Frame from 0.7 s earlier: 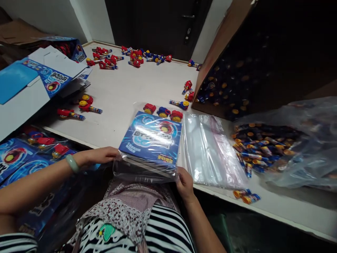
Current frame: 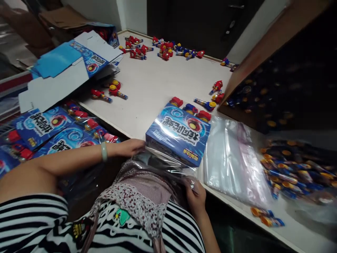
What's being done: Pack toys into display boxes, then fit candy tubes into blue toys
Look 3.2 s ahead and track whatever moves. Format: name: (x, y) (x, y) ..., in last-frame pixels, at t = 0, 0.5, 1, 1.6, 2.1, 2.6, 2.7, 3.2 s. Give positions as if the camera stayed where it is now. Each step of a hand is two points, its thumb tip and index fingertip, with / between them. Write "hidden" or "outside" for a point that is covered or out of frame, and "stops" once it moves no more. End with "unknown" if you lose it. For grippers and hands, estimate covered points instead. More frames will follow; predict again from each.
blue toy display box: (179, 134) (186, 134) (181, 145) stops
clear plastic wrapping bag: (171, 153) (179, 154) (178, 169) (169, 157) (167, 167) (171, 164) (171, 168) (170, 170)
left hand: (145, 151)/(144, 152) (132, 142)/(133, 143) (128, 158)/(127, 156) (132, 150)/(133, 150) (122, 149)/(126, 150) (121, 151)/(124, 147) (120, 152)/(124, 147) (115, 157)/(125, 167)

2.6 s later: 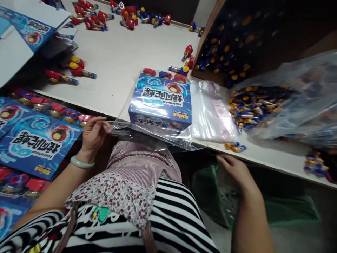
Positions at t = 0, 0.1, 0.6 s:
left hand: (103, 120)/(106, 117) (102, 121)/(105, 117) (99, 130)/(114, 139)
right hand: (207, 150)/(209, 141) (201, 149)/(204, 138) (203, 149)/(185, 152)

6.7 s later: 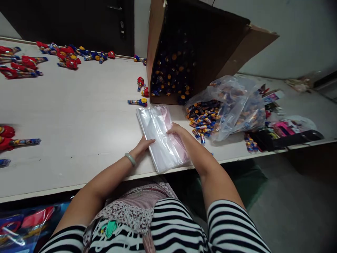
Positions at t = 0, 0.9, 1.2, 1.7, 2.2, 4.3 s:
stack of clear plastic bags: (163, 138) (187, 142) (227, 147) (249, 188) (246, 197) (226, 153)
large plastic bag of candy tubes: (227, 109) (227, 109) (227, 109) (227, 109) (227, 110) (241, 110)
left hand: (157, 139)/(154, 131) (184, 143)/(186, 128) (218, 151)/(226, 139) (235, 153)/(237, 152) (235, 147)/(237, 142) (242, 142)/(244, 141)

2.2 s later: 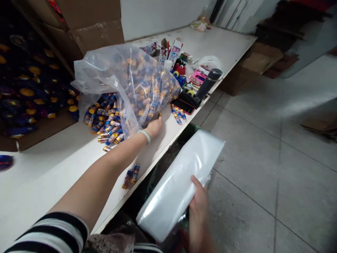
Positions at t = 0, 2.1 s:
stack of clear plastic bags: (180, 184) (157, 137)
left hand: (159, 126)/(160, 117) (151, 124)/(154, 120)
right hand: (189, 175)/(191, 172) (158, 112)/(167, 109)

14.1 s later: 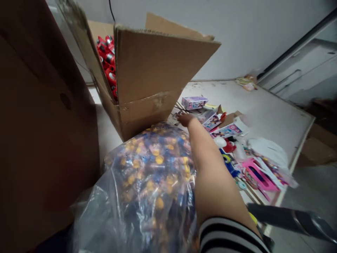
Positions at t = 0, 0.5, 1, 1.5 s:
striped white glove: hidden (179, 112) (186, 196) outside
right hand: (181, 122)/(174, 121) (178, 112)/(179, 113) (219, 220)/(204, 206) outside

